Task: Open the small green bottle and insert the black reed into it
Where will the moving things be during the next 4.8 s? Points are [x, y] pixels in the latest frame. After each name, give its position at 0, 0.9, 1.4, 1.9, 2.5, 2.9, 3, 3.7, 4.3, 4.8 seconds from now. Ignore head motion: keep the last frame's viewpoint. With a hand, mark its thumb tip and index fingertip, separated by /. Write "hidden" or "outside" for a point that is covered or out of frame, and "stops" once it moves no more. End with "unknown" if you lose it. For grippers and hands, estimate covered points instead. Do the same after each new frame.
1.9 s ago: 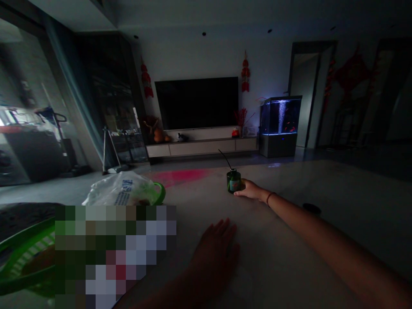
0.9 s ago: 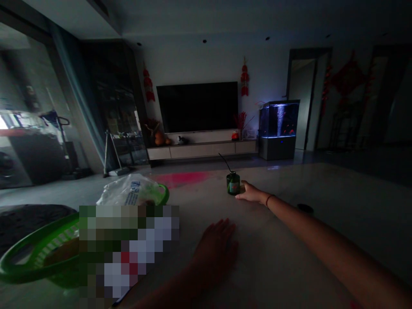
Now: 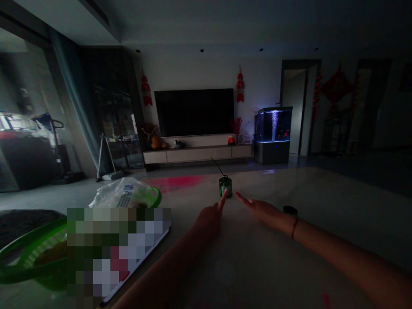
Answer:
thin black reed: [218, 167] [218, 167] [215, 167] [216, 166] [222, 163] [223, 166] [222, 167] [217, 167] [235, 163] [247, 202]
left hand: [215, 220]/[225, 191] [216, 213]/[216, 199] [216, 213]/[213, 195] [217, 213]/[213, 193] [216, 213]/[214, 195] [216, 213]/[215, 197] [216, 213]/[216, 197] stops
right hand: [256, 212]/[236, 195] [228, 180]/[223, 178] [226, 177]/[223, 178] [222, 178]/[221, 177] [223, 179]/[223, 179] [224, 178]/[223, 178] [225, 178]/[223, 178] [224, 177]/[223, 179] [234, 156]/[235, 160] [227, 174]/[228, 176]

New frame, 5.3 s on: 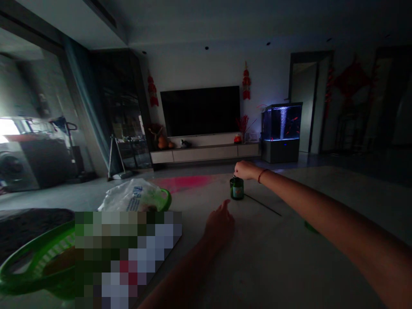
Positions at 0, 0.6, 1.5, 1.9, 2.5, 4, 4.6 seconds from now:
left hand: [230, 216]/[230, 201] [229, 216]/[233, 202] [233, 217]/[232, 203] [232, 217]/[232, 204] [231, 217]/[232, 204] [232, 217]/[234, 210] [232, 216]/[234, 210]
right hand: [236, 175]/[237, 175] [235, 179]/[234, 176] [237, 171]/[236, 169] [241, 165]/[238, 165] unknown

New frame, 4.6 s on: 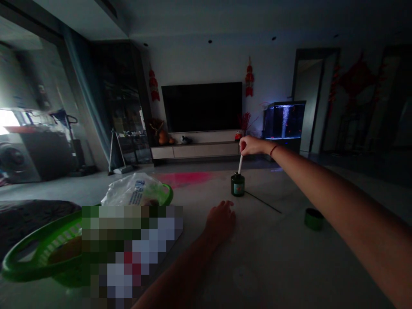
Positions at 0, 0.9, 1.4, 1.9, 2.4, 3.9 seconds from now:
thin black reed: [263, 202] [263, 202] [255, 204] [257, 206] [262, 201] [277, 204]
short white wick stick: [241, 163] [257, 217] [253, 212] [254, 209] [267, 206] [275, 210]
right hand: [243, 155]/[240, 153] [262, 218]/[256, 203] [258, 213]/[258, 215] [259, 208]/[257, 210] [270, 207]/[265, 205] [237, 189]/[238, 177]

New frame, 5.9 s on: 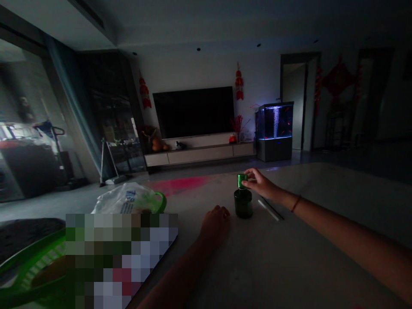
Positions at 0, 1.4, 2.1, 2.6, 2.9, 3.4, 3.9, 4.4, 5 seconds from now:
left hand: [226, 216]/[229, 217] [250, 219]/[237, 206] [250, 218]/[237, 205] [250, 218]/[236, 204] [250, 218]/[235, 207] [248, 221]/[234, 212] [252, 214]/[239, 203] [237, 214]/[236, 217] [222, 203]/[219, 229]
right hand: [243, 181]/[245, 174] [252, 177]/[244, 174] [248, 167]/[245, 167] [248, 174]/[243, 172] [257, 168]/[253, 172] [271, 216]/[264, 207] [266, 209]/[261, 201] [284, 208]/[292, 210] [281, 198]/[295, 222]

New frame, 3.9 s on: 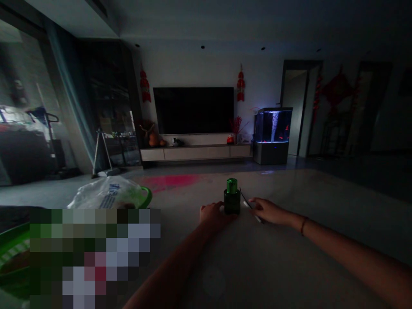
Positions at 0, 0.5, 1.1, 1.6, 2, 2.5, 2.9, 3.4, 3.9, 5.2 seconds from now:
small green glass bottle: [232, 202] [233, 205] [233, 205] [233, 205] [233, 205] [231, 204] [231, 204] [232, 208] [237, 213] [224, 213]
green bottle cap: [232, 185] [233, 186] [233, 186] [233, 186] [233, 186] [231, 184] [231, 186] [234, 188] [241, 188] [235, 190]
left hand: [236, 216]/[225, 205] [221, 216]/[221, 218] [205, 204]/[200, 230] [209, 207]/[204, 242] [212, 215]/[211, 231] [203, 223]/[199, 204] [207, 226]/[205, 208] [221, 227]/[224, 221] [218, 204]/[230, 211] [213, 203]/[224, 209]
right hand: [250, 212]/[248, 204] [267, 213]/[274, 215] [262, 202]/[273, 227] [274, 201]/[289, 229] [257, 212]/[271, 231] [221, 188]/[231, 174] [223, 196]/[231, 192] [226, 193]/[231, 193] [231, 194]/[232, 194] [232, 197]/[236, 194]

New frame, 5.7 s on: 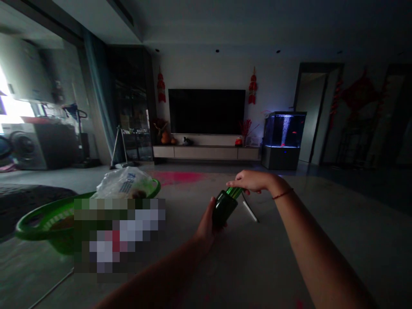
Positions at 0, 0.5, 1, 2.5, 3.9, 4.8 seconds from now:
green bottle cap: [234, 191] [237, 191] [239, 192] [240, 192] [263, 207] [269, 213]
right hand: [225, 188]/[239, 193] [229, 183]/[237, 190] [235, 191]/[235, 187] [239, 193]/[237, 189] [268, 213]/[262, 206] [270, 221]/[268, 206]

